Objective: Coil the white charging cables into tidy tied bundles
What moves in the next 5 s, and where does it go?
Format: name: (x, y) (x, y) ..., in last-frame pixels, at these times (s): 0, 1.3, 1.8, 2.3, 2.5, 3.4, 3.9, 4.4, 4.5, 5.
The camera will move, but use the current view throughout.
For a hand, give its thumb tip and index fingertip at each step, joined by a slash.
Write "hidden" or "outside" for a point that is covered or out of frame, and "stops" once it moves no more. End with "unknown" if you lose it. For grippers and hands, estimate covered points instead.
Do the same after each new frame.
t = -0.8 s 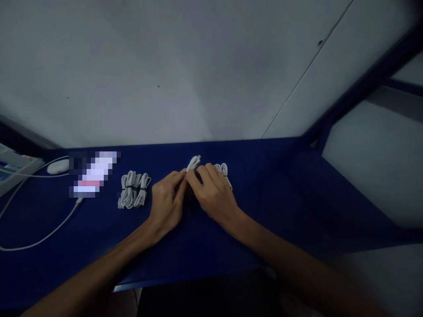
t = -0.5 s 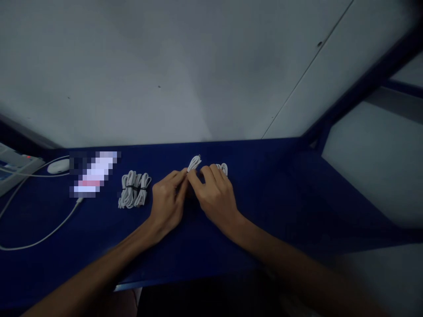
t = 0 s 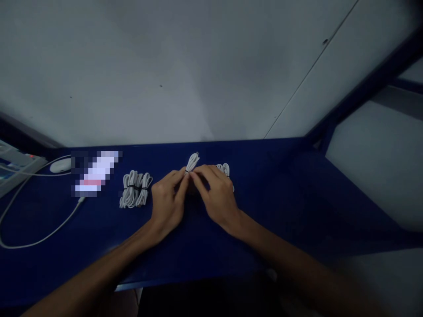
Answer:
coiled white charging cable: (190, 168) (196, 176) (199, 183) (197, 180) (197, 182) (199, 195) (199, 183) (201, 178) (201, 175) (204, 171)
black twist tie: hidden (196, 174) (199, 182) (198, 178) (197, 180) (201, 192) (201, 185) (201, 177) stops
left hand: (190, 175)/(197, 175) (195, 172)/(204, 187) (199, 181)/(204, 188) (198, 178)/(203, 184) (198, 179)/(203, 186) (202, 194)/(205, 202) (201, 184)/(208, 190) (203, 188)/(211, 183) (206, 190)/(213, 184) (202, 179)/(206, 193)
right hand: (196, 174)/(191, 179) (200, 174)/(199, 176) (201, 181)/(205, 182) (199, 178)/(199, 178) (198, 180)/(197, 178) (197, 196)/(205, 191) (198, 185)/(202, 183) (200, 179)/(204, 177) (200, 178)/(204, 176) (201, 174)/(203, 173)

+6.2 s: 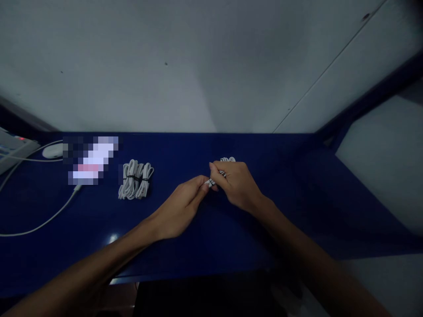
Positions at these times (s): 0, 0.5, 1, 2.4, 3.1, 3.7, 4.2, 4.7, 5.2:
coiled white charging cable: (211, 182) (209, 179) (207, 176) (206, 176) (205, 172) (205, 165) (200, 166) (199, 167) (195, 167)
black twist tie: (211, 182) (209, 179) (206, 176) (205, 176) (205, 172) (209, 164) (206, 165) (202, 167) (199, 167)
left hand: (213, 183)/(214, 198) (210, 179)/(211, 193) (210, 175)/(210, 187) (206, 176)/(208, 191) (204, 170)/(199, 189) (206, 171)/(206, 161) (203, 169)/(203, 162) (201, 165)/(202, 160) (199, 167)/(201, 165)
right hand: (209, 166)/(217, 187) (210, 166)/(214, 184) (209, 172)/(208, 176) (207, 180)/(203, 176) (206, 175)/(204, 171) (208, 166)/(209, 162) (204, 168)/(204, 165) (202, 170)/(203, 166) (202, 172)/(202, 166)

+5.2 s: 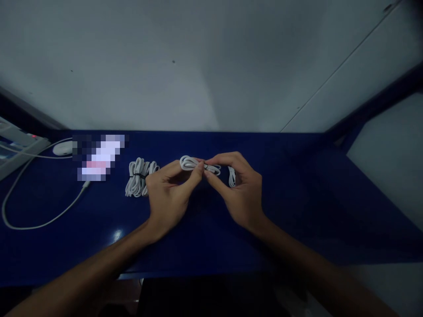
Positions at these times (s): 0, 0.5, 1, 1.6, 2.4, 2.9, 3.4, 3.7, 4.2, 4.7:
left hand: (206, 166)/(208, 164) (206, 169)/(209, 169) (207, 168)/(211, 167) (206, 169)/(214, 166) (209, 173)/(212, 166) (208, 172)/(215, 169) (208, 167)/(211, 164) stops
right hand: (208, 171)/(208, 165) (209, 171)/(210, 168) (207, 173)/(212, 172) (210, 171)/(214, 171) (216, 165)/(212, 168) (217, 169)/(213, 171) (215, 170)/(209, 172) (216, 169)/(211, 172) (215, 169)/(215, 169) (216, 169)/(212, 168)

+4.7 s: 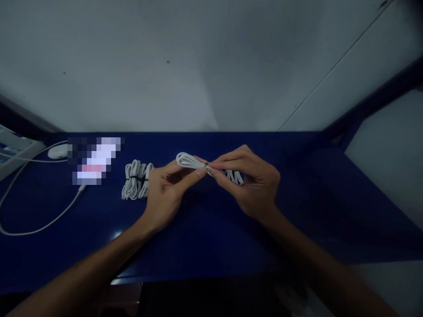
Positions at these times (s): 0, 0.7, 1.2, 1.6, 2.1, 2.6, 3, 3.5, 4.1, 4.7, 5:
coiled white charging cable: (201, 165) (202, 166) (202, 165) (199, 172) (203, 175) (209, 167) (206, 169) (209, 174) (209, 172) (206, 170) (205, 168)
left hand: (206, 172)/(208, 165) (206, 176)/(208, 168) (206, 171)/(210, 167) (200, 176)/(211, 164) (197, 180)/(214, 166) (199, 168)/(206, 159) (211, 174)/(206, 170) (202, 178)/(211, 172) (200, 180)/(218, 169) (209, 173)/(208, 166) (208, 172)/(208, 165)
right hand: (212, 170)/(209, 170) (214, 171)/(211, 178) (221, 162)/(218, 167) (211, 168)/(207, 172) (211, 169)/(209, 176) (217, 164)/(214, 171) (215, 166)/(212, 176) (212, 166)/(212, 176) (212, 163)/(214, 174) (213, 166)/(213, 176) (213, 162)/(214, 172)

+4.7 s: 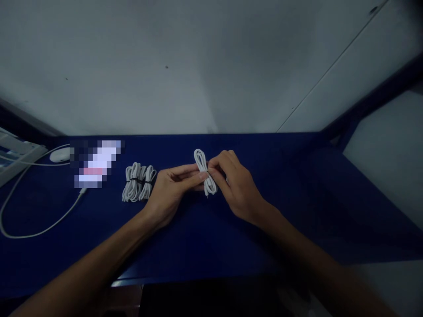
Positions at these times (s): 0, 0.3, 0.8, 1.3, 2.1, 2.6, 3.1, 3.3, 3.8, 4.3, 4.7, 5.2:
coiled white charging cable: (205, 173) (204, 170) (205, 171) (208, 175) (212, 180) (218, 184) (216, 181) (216, 181) (216, 177) (215, 178) (214, 180) (224, 178)
black twist tie: (206, 170) (207, 170) (207, 171) (210, 175) (213, 180) (218, 185) (216, 182) (215, 181) (215, 177) (215, 175) (213, 176) (200, 167)
left hand: (208, 175)/(207, 168) (206, 174)/(207, 167) (207, 174)/(210, 161) (210, 178)/(213, 165) (212, 181)/(217, 169) (215, 184)/(217, 175) (214, 181)/(218, 175) (216, 182)/(219, 171) (211, 176)/(217, 171) (213, 179)/(214, 180) (209, 183)/(211, 181) (200, 167)/(198, 170)
right hand: (212, 168)/(211, 178) (212, 165)/(213, 174) (211, 167)/(209, 170) (208, 177)/(212, 174) (215, 162)/(218, 172) (210, 171)/(215, 175) (209, 169)/(216, 172) (209, 169)/(215, 171) (211, 165)/(216, 171) (215, 157)/(212, 167) (213, 160)/(209, 170) (224, 152)/(224, 167)

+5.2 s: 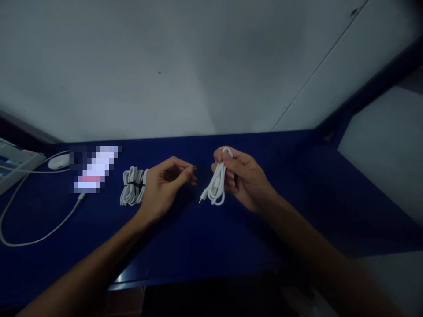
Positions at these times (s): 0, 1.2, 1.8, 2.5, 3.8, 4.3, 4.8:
coiled white charging cable: (219, 178) (208, 195) stops
black twist tie: (196, 168) (221, 155) (282, 146) (279, 155) hidden hidden hidden
left hand: (195, 168)/(195, 172) (201, 175)/(204, 176) (202, 177)/(203, 175) (203, 177)/(204, 175) (201, 172)/(204, 173) (205, 177)/(207, 179) (219, 199)/(205, 193)
right hand: (217, 153)/(219, 168) (226, 157)/(226, 160) (287, 144)/(285, 148) (282, 154)/(281, 157) (270, 155)/(262, 154) (224, 172)/(219, 175) (242, 190)/(241, 193)

